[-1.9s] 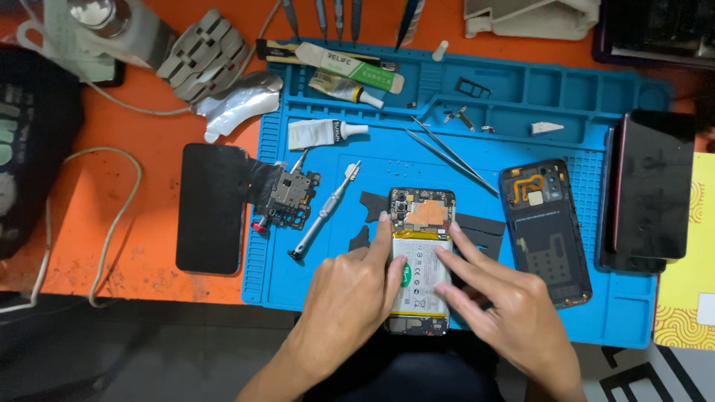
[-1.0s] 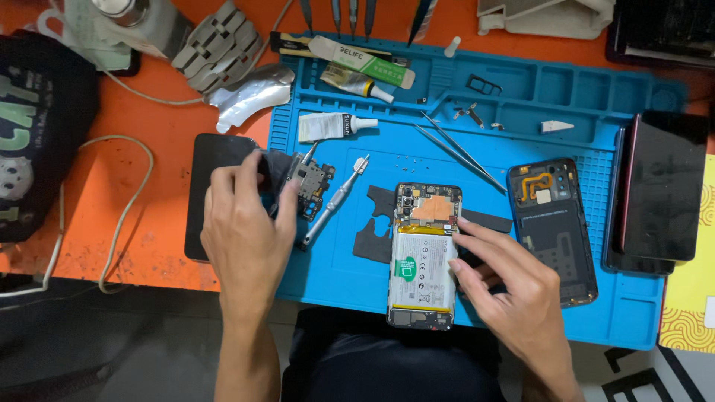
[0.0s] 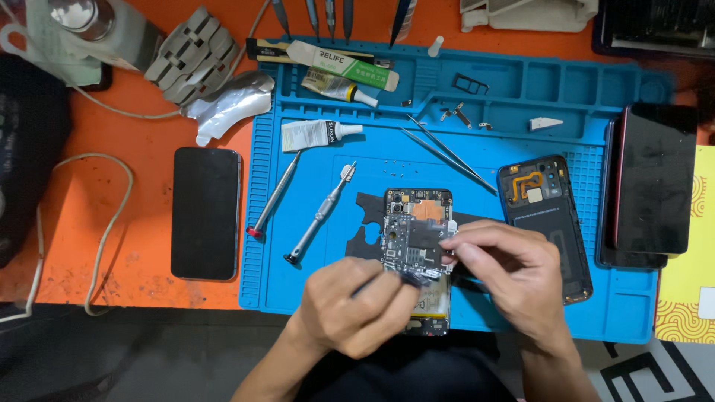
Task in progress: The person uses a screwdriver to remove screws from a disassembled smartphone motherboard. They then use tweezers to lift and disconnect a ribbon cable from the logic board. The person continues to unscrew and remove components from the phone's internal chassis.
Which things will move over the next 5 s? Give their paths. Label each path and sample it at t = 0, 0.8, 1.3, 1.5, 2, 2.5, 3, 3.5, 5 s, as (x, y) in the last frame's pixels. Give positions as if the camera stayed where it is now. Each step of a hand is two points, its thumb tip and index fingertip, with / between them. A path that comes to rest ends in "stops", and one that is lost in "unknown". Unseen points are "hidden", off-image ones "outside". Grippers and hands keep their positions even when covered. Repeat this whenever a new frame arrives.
black motherboard cover with graphite flap: (416, 248) (419, 219) (419, 217) (419, 218) (420, 218) (427, 232) (426, 271) (289, 220) (290, 188)
silver precision screwdriver: (323, 212) (323, 212) (323, 212) (323, 212) (323, 212) (323, 212) (323, 212) (323, 212) (382, 243)
small metal bracket: (347, 172) (347, 172) (347, 172) (347, 172) (347, 172) (347, 172) (347, 172) (347, 172) (443, 252)
left hand: (409, 298)/(413, 286) (399, 243)/(400, 240) (399, 243)/(399, 238) (400, 242)/(399, 238) (398, 240)/(401, 236) (408, 253)/(406, 249) (406, 292)/(407, 282) (252, 251)/(268, 231) (400, 255)/(354, 223)
right hand: (461, 243)/(446, 245) (440, 222)/(443, 199) (439, 221)/(440, 204) (438, 222)/(441, 203) (439, 221)/(442, 201) (452, 230)/(462, 206) (453, 276)/(457, 253) (432, 259)/(435, 239) (447, 255)/(453, 247)

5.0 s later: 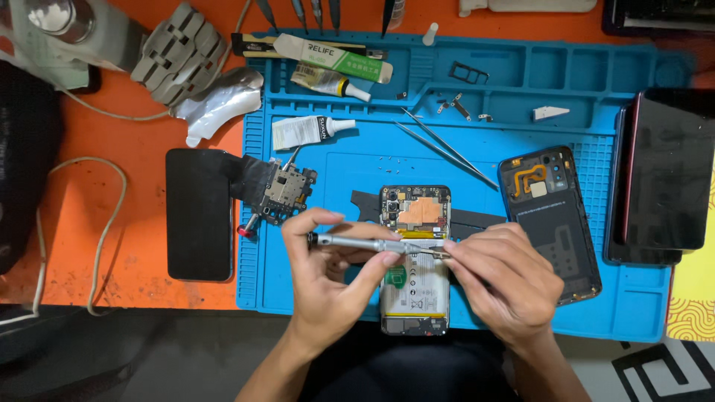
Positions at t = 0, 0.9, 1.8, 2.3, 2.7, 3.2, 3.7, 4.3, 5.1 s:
silver precision screwdriver: (374, 245) (355, 173) (372, 231) (369, 236) (368, 234) (343, 227) (384, 209) hidden hidden
small metal bracket: (439, 252) (389, 159) (433, 245) (430, 243) (426, 242) (401, 219) (406, 200) hidden hidden
left hand: (393, 257)/(344, 224) (375, 181)/(349, 167) (385, 241)/(329, 214) (386, 247)/(330, 224) (387, 246)/(330, 220) (368, 232)/(306, 213) (398, 216)/(380, 196) (423, 221)/(448, 181) (431, 212)/(442, 202)
right hand: (443, 255)/(449, 247) (427, 250)/(429, 235) (437, 255)/(444, 247) (435, 252)/(442, 248) (436, 251)/(440, 243) (434, 247)/(441, 240) (421, 251)/(426, 246) (429, 248)/(429, 246) (428, 250)/(426, 247)

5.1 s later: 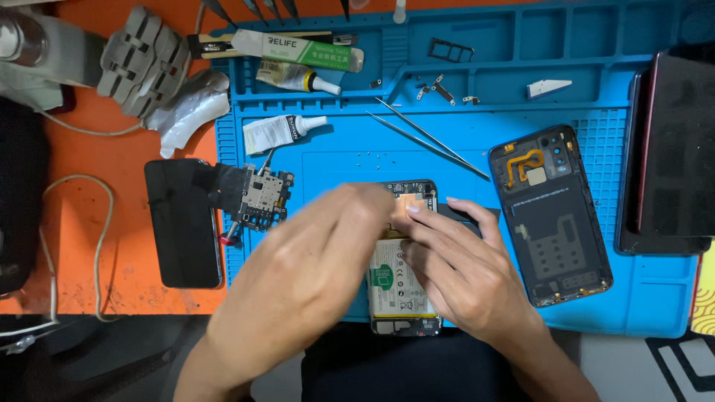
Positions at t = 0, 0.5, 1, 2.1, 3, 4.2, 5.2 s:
silver precision screwdriver: hidden hidden (343, 225) (366, 149) (303, 223) (361, 310) (361, 296)
small metal bracket: hidden hidden hidden hidden (358, 236) (418, 282) (417, 265)
left hand: (386, 226)/(397, 214) (372, 219)/(384, 211) (366, 227)/(385, 211) (349, 172)/(350, 186) (296, 202)/(267, 155) (371, 326)/(308, 331) (387, 306)/(333, 298)
right hand: (407, 254)/(404, 250) (403, 253)/(407, 250) (404, 253)/(405, 246) (410, 251)/(407, 249) (400, 260)/(401, 252) (430, 287)/(437, 282) (420, 280)/(423, 272)

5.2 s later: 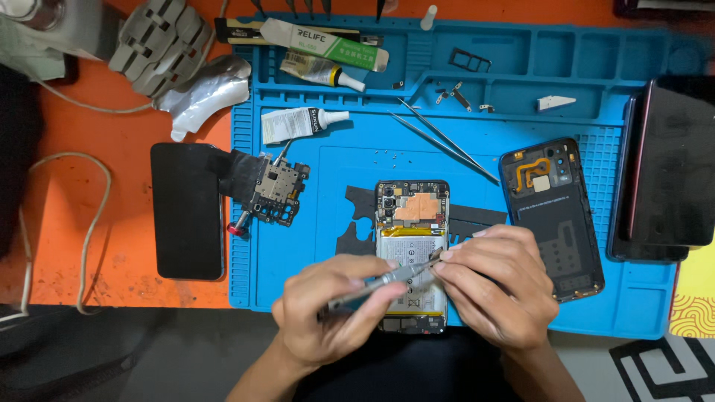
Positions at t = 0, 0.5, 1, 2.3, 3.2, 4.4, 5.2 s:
silver precision screwdriver: (382, 284) (327, 213) (363, 247) (324, 240) (325, 235) (321, 230) (317, 242)
small metal bracket: (436, 257) (395, 201) (433, 252) (375, 214) (372, 207) (379, 205) (374, 219)
left hand: (405, 295)/(356, 284) (339, 215)/(290, 196) (366, 246)/(323, 227) (336, 248)/(292, 232) (337, 248)/(292, 230) (325, 243)/(274, 227) (322, 246)/(277, 249)
right hand: (436, 272)/(438, 264) (456, 269)/(448, 262) (448, 259)/(461, 251) (420, 168)/(426, 165) (416, 187)/(401, 158) (404, 207)/(401, 186) (380, 238)/(382, 221)

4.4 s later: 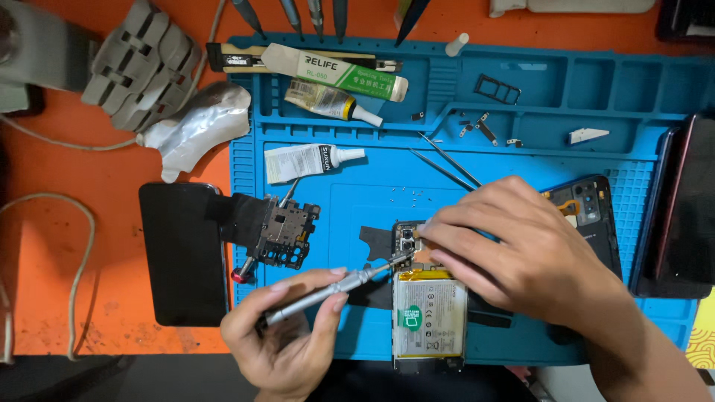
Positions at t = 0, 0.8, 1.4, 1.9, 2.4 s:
small metal bracket: (401, 258) (396, 277) (393, 277) (397, 270) (405, 279)
left hand: (342, 300)/(286, 291) (339, 303)/(290, 311) (351, 304)/(300, 317) (344, 300)/(295, 310) (333, 300)/(281, 306)
right hand: (427, 258)/(423, 233) (403, 297)/(406, 280) (407, 295)/(402, 277) (415, 281)/(423, 277) (436, 263)/(453, 251)

